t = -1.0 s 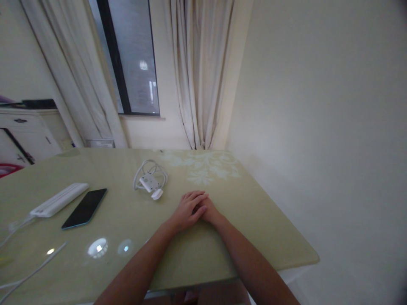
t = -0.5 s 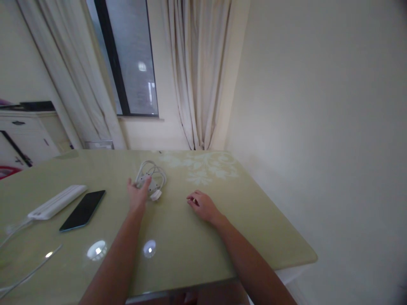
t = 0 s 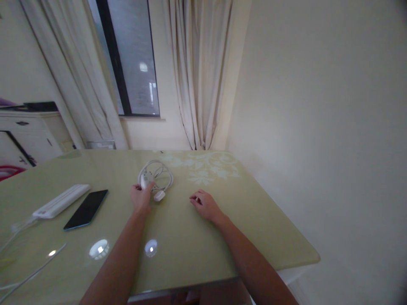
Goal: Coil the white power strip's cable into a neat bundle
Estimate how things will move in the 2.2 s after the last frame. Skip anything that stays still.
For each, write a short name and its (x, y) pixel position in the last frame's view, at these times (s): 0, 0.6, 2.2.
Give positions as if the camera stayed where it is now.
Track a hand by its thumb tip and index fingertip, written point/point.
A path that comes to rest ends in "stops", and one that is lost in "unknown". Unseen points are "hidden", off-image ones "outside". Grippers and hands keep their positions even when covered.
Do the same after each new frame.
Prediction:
white power strip with coiled cable: (165, 183) (185, 184) (192, 190)
right hand: (191, 201)/(190, 201) (204, 184)/(201, 182) (203, 195)/(202, 188)

